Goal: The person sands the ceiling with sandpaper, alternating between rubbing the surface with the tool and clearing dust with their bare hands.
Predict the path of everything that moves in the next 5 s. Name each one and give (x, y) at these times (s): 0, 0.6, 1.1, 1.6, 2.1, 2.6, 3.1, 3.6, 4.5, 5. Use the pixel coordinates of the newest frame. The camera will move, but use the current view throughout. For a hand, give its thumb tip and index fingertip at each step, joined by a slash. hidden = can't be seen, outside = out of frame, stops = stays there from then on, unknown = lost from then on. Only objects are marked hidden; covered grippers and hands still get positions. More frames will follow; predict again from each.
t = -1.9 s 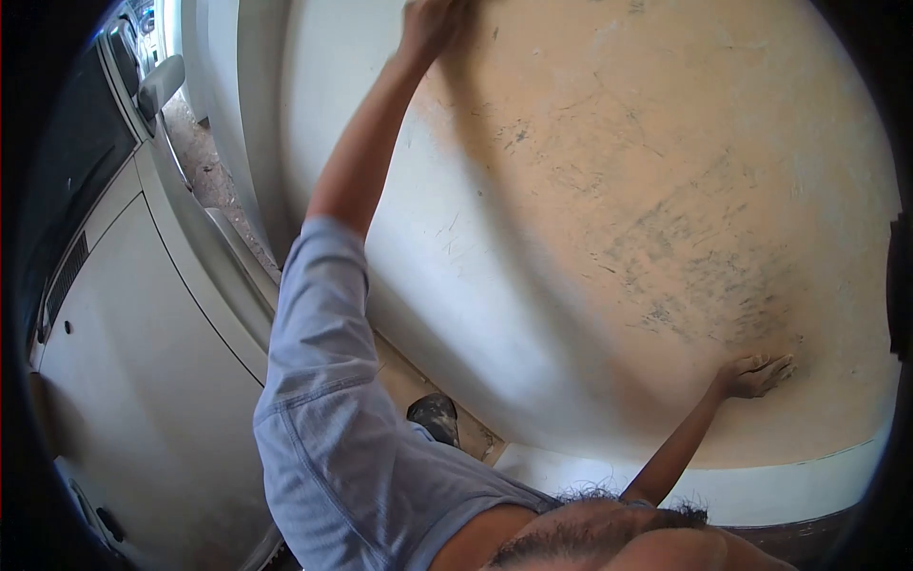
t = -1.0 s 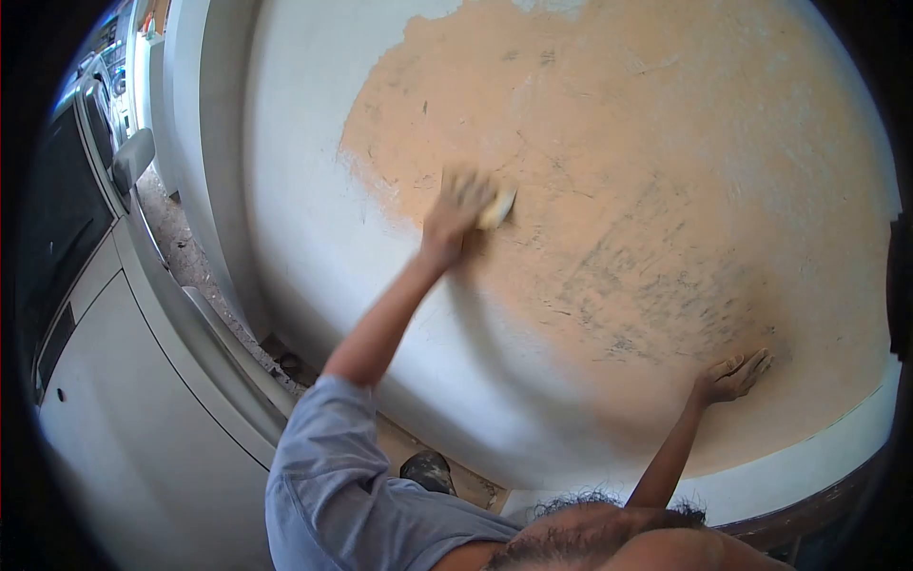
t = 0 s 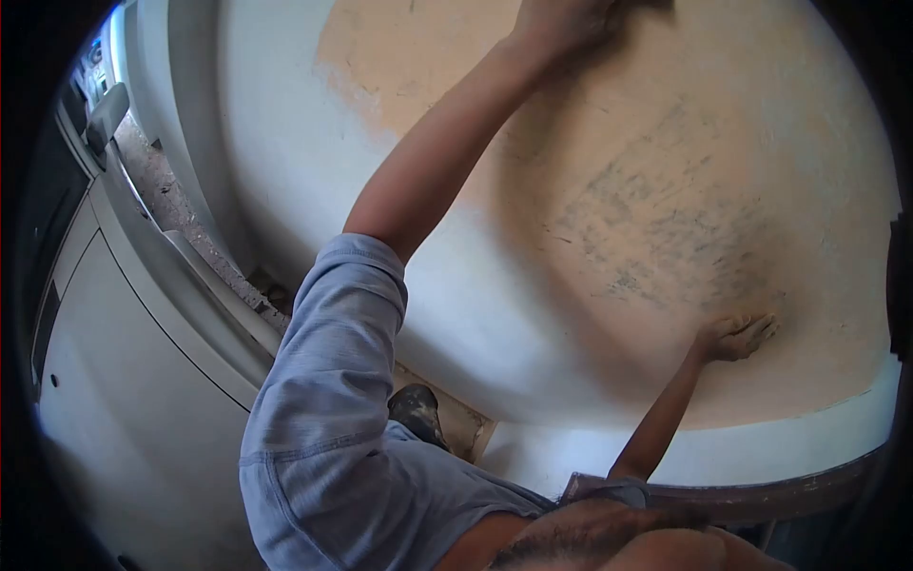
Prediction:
pale folded sandpaper: (653, 6) (701, 77) (633, 124) (556, 99) (457, 91) (352, 107) (363, 128) (454, 158) (665, 94) (591, 208)
left hand: (612, 12)/outside (653, 95)/(680, 73) (598, 140)/(627, 115) (522, 106)/(546, 86) (429, 96)/(440, 87) (350, 94)/(353, 77) (366, 117)/(366, 97) (447, 136)/(450, 109) (640, 107)/(653, 89) (588, 211)/(594, 190)
right hand: (748, 313)/(773, 311) (748, 314)/(773, 313) (746, 315)/(771, 312) (747, 314)/(772, 311) (749, 317)/(774, 314) (753, 316)/(774, 313) (748, 319)/(766, 313) (750, 322)/(768, 316) (750, 328)/(773, 321) (755, 335)/(776, 327)

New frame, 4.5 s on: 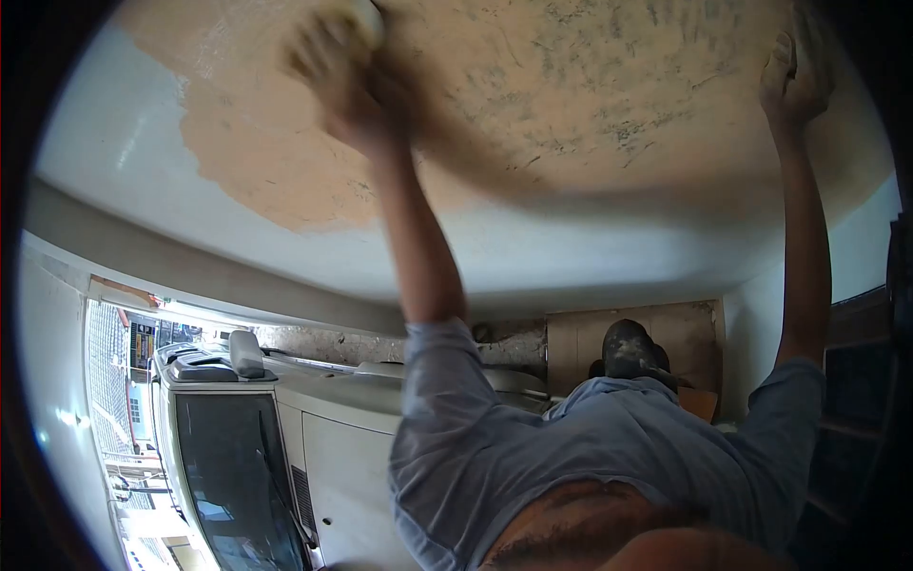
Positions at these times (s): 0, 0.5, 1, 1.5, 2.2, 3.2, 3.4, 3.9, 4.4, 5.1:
pale folded sandpaper: (359, 21) (496, 127) (563, 190) (581, 182) (619, 190) outside (643, 164) (723, 134) hidden (804, 128)
left hand: (368, 59)/(353, 35) (495, 133)/(479, 113) (554, 192)/(544, 169) (566, 165)/(551, 143) (603, 187)/(606, 163) (543, 42)/(536, 13) (635, 170)/(635, 148) (707, 135)/(709, 97) unknown

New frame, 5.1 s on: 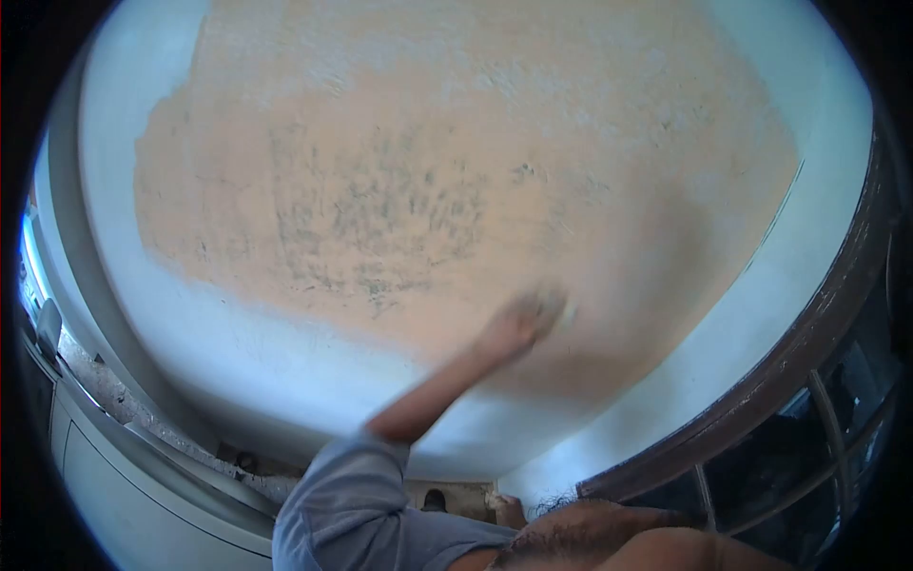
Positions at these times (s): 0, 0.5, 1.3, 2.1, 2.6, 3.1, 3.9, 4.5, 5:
pale folded sandpaper: (558, 307) (464, 384) hidden hidden hidden hidden hidden hidden hidden
dusty reddish-brown sandpaper: hidden (487, 385) (561, 422) (580, 327) (596, 208) (574, 255) (537, 323) (522, 304) hidden
left hand: (537, 326)/(558, 304) (474, 391)/(479, 384) (295, 218)/(249, 212) (374, 268)/(348, 223) (358, 227)/(344, 179) (362, 232)/(351, 187) (325, 220)/(315, 172) (262, 188)/(245, 145) (262, 190)/(245, 146)
right hand: (501, 469)/(501, 461) (491, 386)/(480, 376) (571, 418)/(572, 404) (561, 349)/(561, 329) (559, 225)/(574, 198) (604, 191)/(619, 164) (517, 315)/(523, 292) (490, 312)/(492, 292) (525, 222)/(520, 204)

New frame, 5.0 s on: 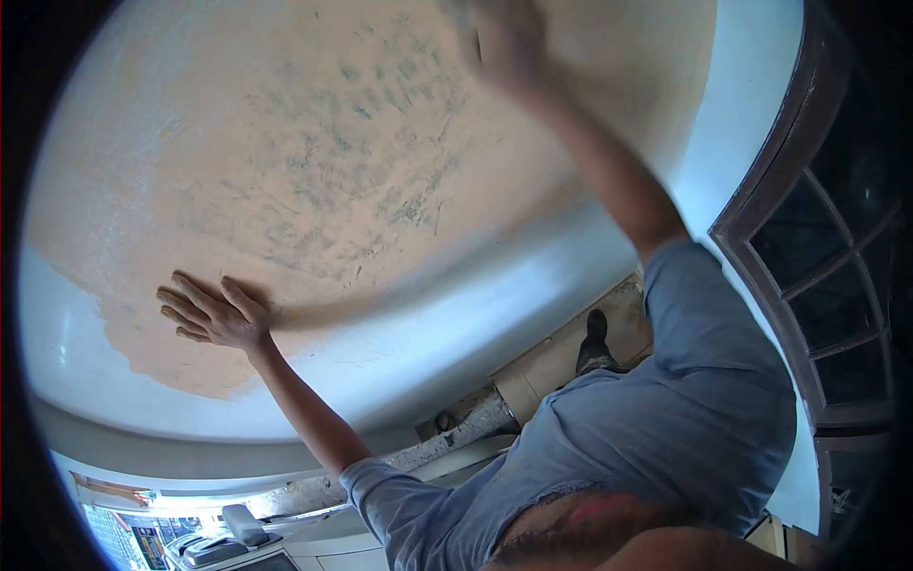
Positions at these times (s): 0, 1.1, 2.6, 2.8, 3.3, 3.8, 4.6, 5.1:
dusty reddish-brown sandpaper: hidden hidden (521, 105) (494, 95) (406, 70) (415, 217) hidden hidden
right hand: (466, 33)/(443, 23) outside (497, 137)/(480, 116) outside (390, 106)/(369, 81) (396, 243)/(380, 231) (163, 238)/(137, 223) (223, 257)/(194, 250)

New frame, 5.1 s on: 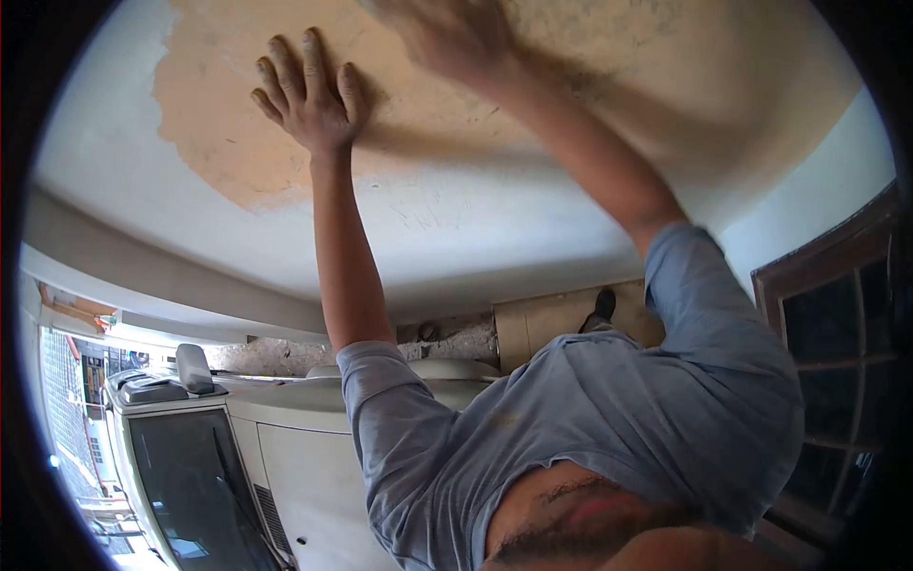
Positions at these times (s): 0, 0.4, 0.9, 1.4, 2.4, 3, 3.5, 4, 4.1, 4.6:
dusty reddish-brown sandpaper: hidden (511, 143) (471, 86) hidden hidden hidden (698, 71) (687, 102) (720, 16) (726, 103)
right hand: (394, 11)/outside (472, 153)/(456, 146) (435, 110)/(420, 100) outside outside outside (676, 79)/(672, 58) (665, 104)/(657, 86) (701, 34)/(694, 15) (707, 113)/(698, 92)

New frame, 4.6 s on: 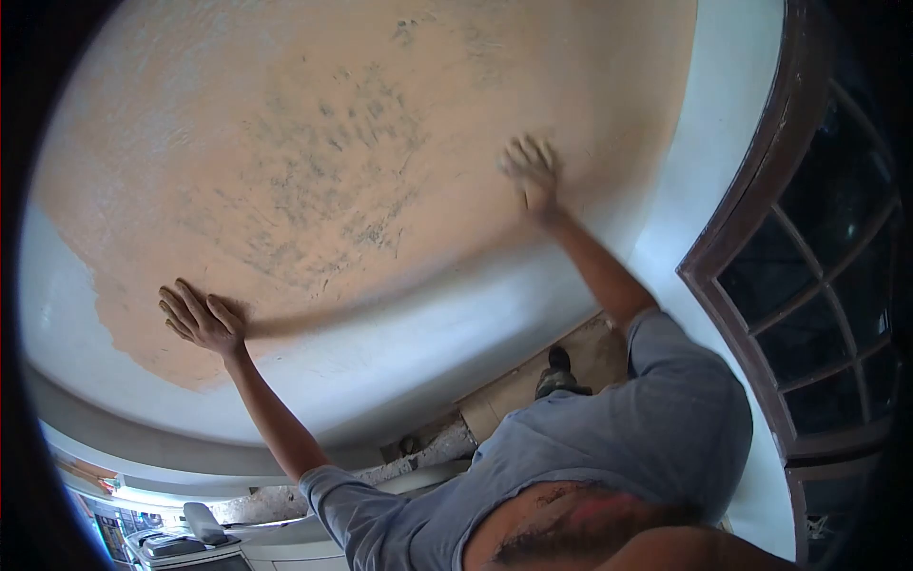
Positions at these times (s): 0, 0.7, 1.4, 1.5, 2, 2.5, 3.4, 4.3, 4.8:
pale folded sandpaper: hidden (384, 86) (540, 130) (494, 166) (565, 317) (526, 368) (551, 390) hidden hidden
dusty reddish-brown sandpaper: (531, 156) (571, 248) (585, 280) (592, 270) (565, 191) (546, 208) (589, 79) (610, 193) (634, 175)
right hand: (515, 178)/(498, 163) (571, 242)/(561, 235) (585, 275)/(577, 274) (589, 267)/(581, 265) (569, 197)/(560, 177) (529, 219)/(512, 206) (562, 96)/(557, 69) (591, 205)/(589, 187) (622, 181)/(622, 165)

